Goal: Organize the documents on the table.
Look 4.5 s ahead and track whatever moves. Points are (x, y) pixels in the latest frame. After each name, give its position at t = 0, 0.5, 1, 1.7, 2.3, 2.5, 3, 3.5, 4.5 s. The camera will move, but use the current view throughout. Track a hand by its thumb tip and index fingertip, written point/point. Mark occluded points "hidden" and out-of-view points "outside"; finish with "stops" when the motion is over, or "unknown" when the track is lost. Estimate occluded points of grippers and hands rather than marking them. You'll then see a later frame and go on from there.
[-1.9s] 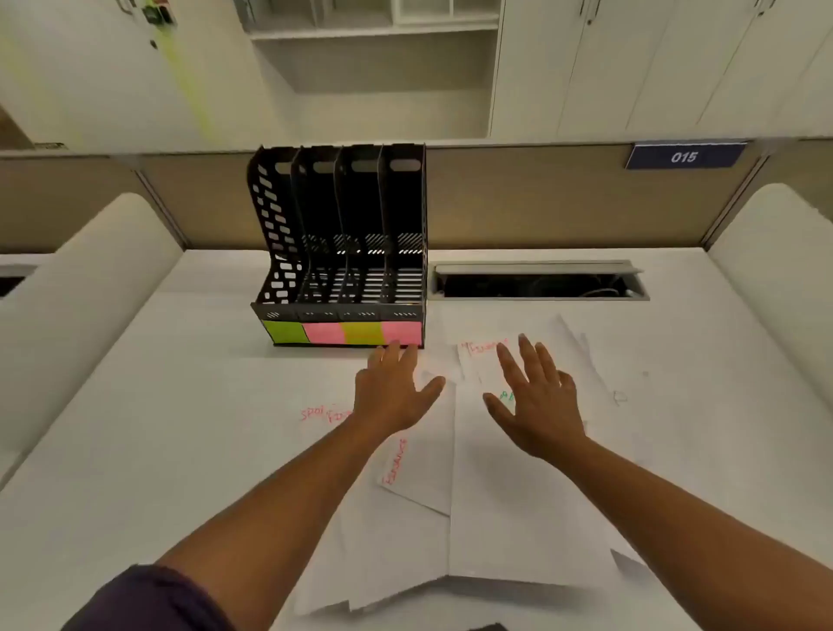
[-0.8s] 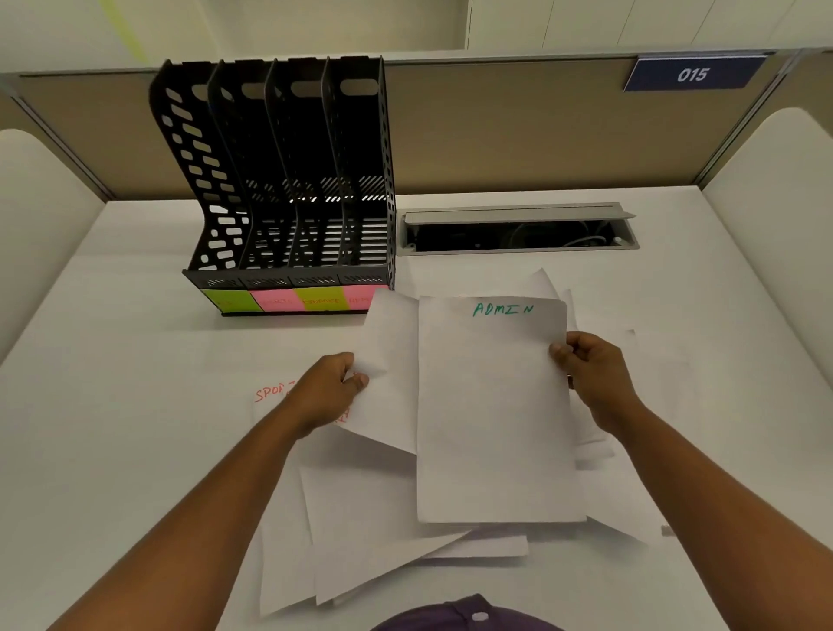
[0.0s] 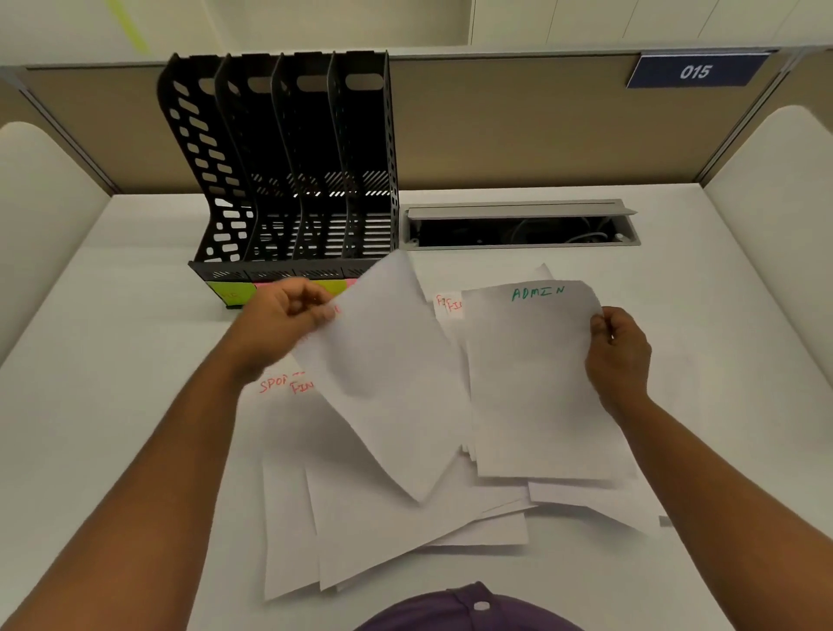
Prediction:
white sheet marked ADMIN: (544, 383) (514, 376) (452, 431) (429, 436) (355, 339) (361, 390) (422, 439) (457, 470) hidden
white sheet marked FINANCE: (388, 371) (383, 387) (435, 404) (435, 409) (492, 421) (495, 420) (558, 327) (513, 358) (468, 428)
white sheet marked FINANCE: (377, 514) (377, 514) (377, 514) (377, 514) (377, 514) (377, 514) (377, 514) (377, 514) (311, 499)
left hand: (333, 314)/(334, 307) (345, 244)/(337, 227) (374, 283)/(331, 260) (368, 326)/(371, 343) (309, 241)/(314, 282) (328, 276)/(336, 312) (356, 353)/(351, 369) (397, 372)/(398, 364) (281, 421)/(265, 405)
right hand: (603, 319)/(588, 321) (544, 308)/(533, 306) (488, 342)/(478, 339) (488, 371)/(480, 371) (535, 381)/(530, 373) (540, 378)/(533, 370) (617, 298)/(610, 293) (558, 325)/(555, 325) (509, 377)/(502, 377)

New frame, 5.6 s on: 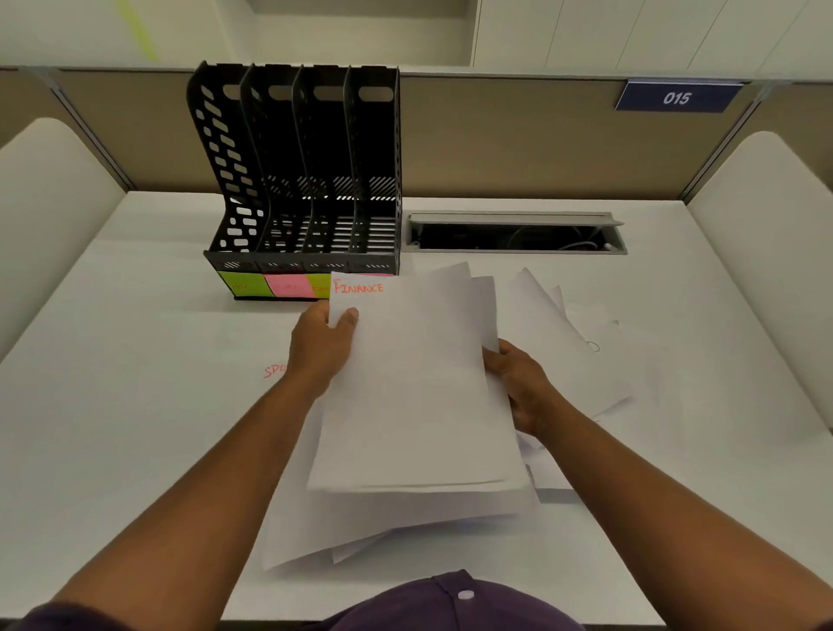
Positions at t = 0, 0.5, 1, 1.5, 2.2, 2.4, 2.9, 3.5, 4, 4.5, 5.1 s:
white sheet marked FINANCE: (410, 384) (435, 402) (468, 405) (441, 374) hidden hidden hidden hidden hidden hidden hidden
white sheet marked FINANCE: (553, 345) (529, 351) (539, 347) (561, 306) (458, 325) (461, 324) (486, 253) (485, 251) (463, 312) (450, 405) (449, 402)
white sheet marked FINANCE: hidden hidden hidden hidden hidden hidden hidden hidden hidden (517, 359) (565, 307)
left hand: (351, 307)/(347, 309) (372, 353)/(363, 351) (376, 384)/(371, 372) (343, 343)/(342, 340) (377, 326)/(379, 315) (368, 319)/(382, 308) (407, 295)/(392, 279) (416, 295)/(408, 277) (389, 320)/(392, 319) (379, 395)/(375, 387) (378, 395)/(375, 385)
right hand: (469, 349)/(465, 346) (550, 358)/(566, 340) (583, 362)/(587, 348) (623, 329)/(613, 327) (497, 349)/(507, 360) (482, 347)/(496, 350) (488, 300)/(499, 300) (472, 313)/(467, 308) (488, 346)/(470, 308) (541, 373)/(567, 353) (641, 326)/(634, 319)

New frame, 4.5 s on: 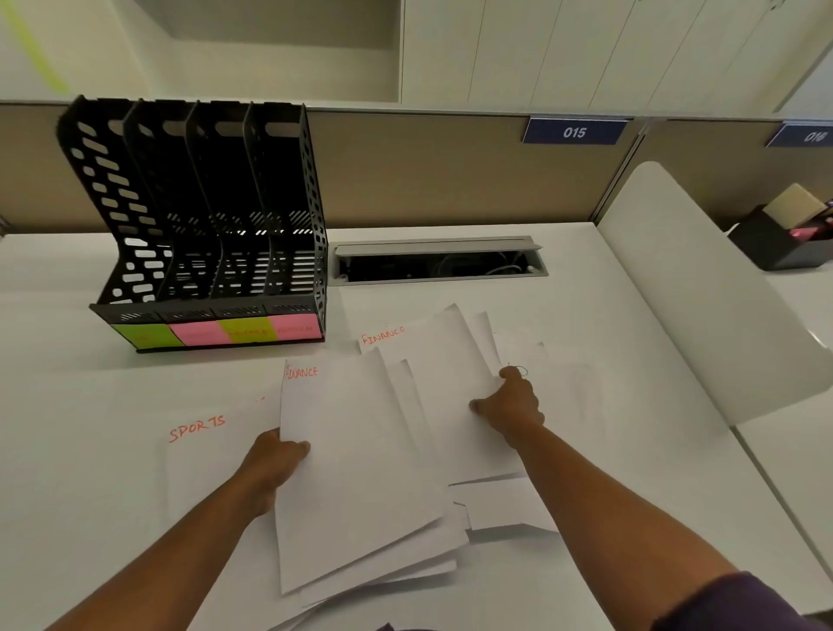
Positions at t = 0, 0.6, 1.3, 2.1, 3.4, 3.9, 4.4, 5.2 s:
white sheet marked FINANCE: (449, 390) (490, 334) (373, 425) hidden hidden hidden hidden hidden
white sheet marked FINANCE: hidden (459, 439) (459, 439) (391, 417) (363, 440) (345, 422) hidden hidden
white sheet marked FINANCE: hidden hidden hidden hidden (462, 389) (467, 344) (380, 367) (364, 361)
left hand: (305, 446)/(301, 437) (303, 447)/(301, 434) (315, 399)/(328, 402) (321, 377)/(305, 373) (311, 420)/(301, 407) (293, 403)/(286, 391) (314, 352)/(324, 347) (302, 328)/(323, 325)
right hand: (472, 403)/(497, 379) (559, 349)/(553, 342) (434, 395)/(438, 405) (430, 403)/(425, 398) (512, 397)/(506, 395) (532, 352)/(522, 350) (421, 375)/(435, 358) (409, 368)/(393, 353)

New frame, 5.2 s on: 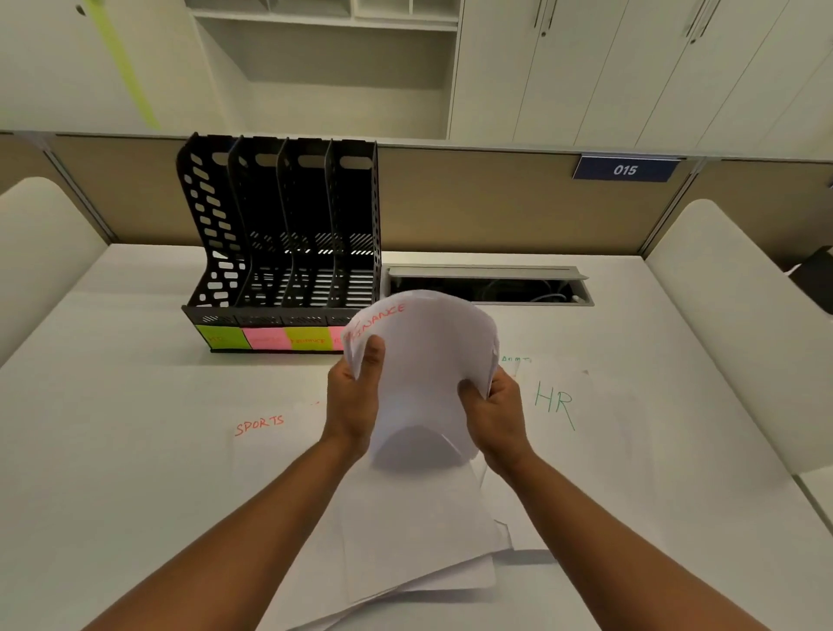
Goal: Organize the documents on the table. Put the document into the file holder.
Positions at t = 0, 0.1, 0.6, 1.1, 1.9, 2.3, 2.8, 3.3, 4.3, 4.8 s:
white sheet marked ADMIN: hidden hidden hidden hidden (406, 468) (406, 468) (406, 468) (406, 468) (410, 485) (386, 462)
white sheet marked FINANCE: (423, 371) (418, 368) (415, 378) (427, 378) (303, 312) (266, 267) (302, 198) (316, 234) (326, 264) (326, 264)
left hand: (376, 334)/(388, 336) (361, 324)/(388, 324) (351, 299)/(356, 339) (394, 389)/(391, 373) (251, 312)/(262, 309) (218, 247)/(227, 249) (274, 221)/(281, 210) (304, 269)/(302, 251) (361, 439)/(319, 411) (340, 435)/(341, 431)
right hand: (462, 381)/(450, 365) (463, 379)/(449, 364) (461, 397)/(457, 408) (473, 394)/(467, 406) (404, 373)/(409, 330) (379, 327)/(373, 327) (368, 330)/(366, 324) (368, 326)/(366, 321) (439, 450)/(456, 417) (463, 428)/(466, 416)

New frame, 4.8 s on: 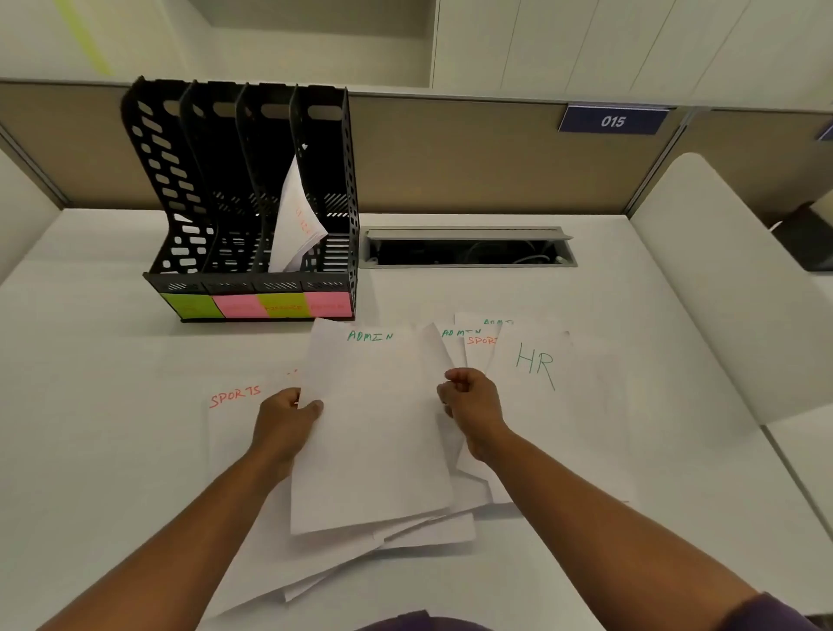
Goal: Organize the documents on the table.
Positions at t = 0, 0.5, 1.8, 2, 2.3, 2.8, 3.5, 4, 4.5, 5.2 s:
white sheet marked ADMIN: (371, 427) (319, 379) (372, 419) (382, 429) (410, 407) (438, 404) (394, 434) (378, 464) (379, 458) (384, 429)
white sheet marked SPORTS: hidden (416, 439) (377, 430) (386, 438) (365, 440) (327, 467) (283, 374) stops
white sheet marked ADMIN: (453, 349) (453, 349) (453, 349) (453, 349) (452, 354) (451, 364) (450, 377) (448, 378) (443, 336) (408, 240)
left hand: (318, 402)/(320, 398) (292, 398)/(300, 392) (328, 394)/(326, 394) (326, 373)/(326, 404) (330, 370)/(331, 373) (338, 390)/(309, 388) (340, 398)/(342, 388) (329, 409)/(335, 398) (331, 409)/(334, 397) (331, 403)/(343, 392)
right hand: (443, 391)/(446, 379) (454, 400)/(462, 381) (432, 360)/(423, 377) (433, 404)/(430, 394) (466, 395)/(454, 401) (494, 392)/(483, 399) (453, 357)/(451, 339) (443, 341)/(432, 321) (455, 284)/(446, 286) (438, 182)/(431, 177)

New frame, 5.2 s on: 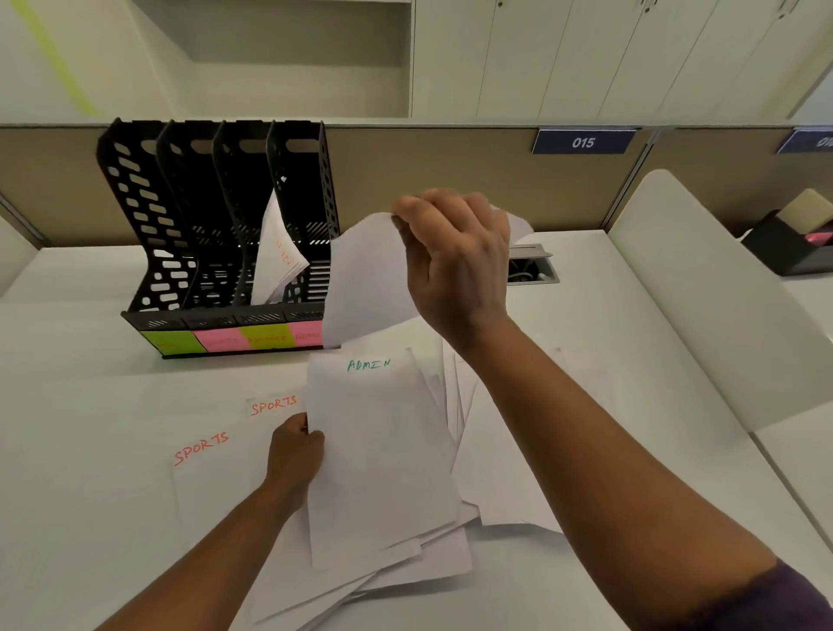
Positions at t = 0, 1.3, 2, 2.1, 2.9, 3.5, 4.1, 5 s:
white sheet marked ADMIN: (384, 273) (375, 427) (374, 433) (373, 432) (369, 428) (368, 424) (368, 428) (384, 419)
white sheet marked ADMIN: (479, 347) (479, 347) (471, 371) (468, 370) (469, 376) (468, 373) (460, 376) (409, 380)
left hand: (318, 436)/(330, 423) (330, 407)/(323, 397) (325, 418)/(322, 408) (325, 420)/(321, 410) (318, 418)/(318, 410) (318, 415)/(317, 406) (320, 414)/(319, 402) (367, 364)/(375, 347)
right hand: (411, 215)/(404, 211) (441, 347)/(446, 325) (438, 351)/(452, 339) (443, 352)/(451, 345) (446, 356)/(456, 344) (443, 351)/(459, 342) (447, 344)/(451, 347) (370, 334)/(375, 348)

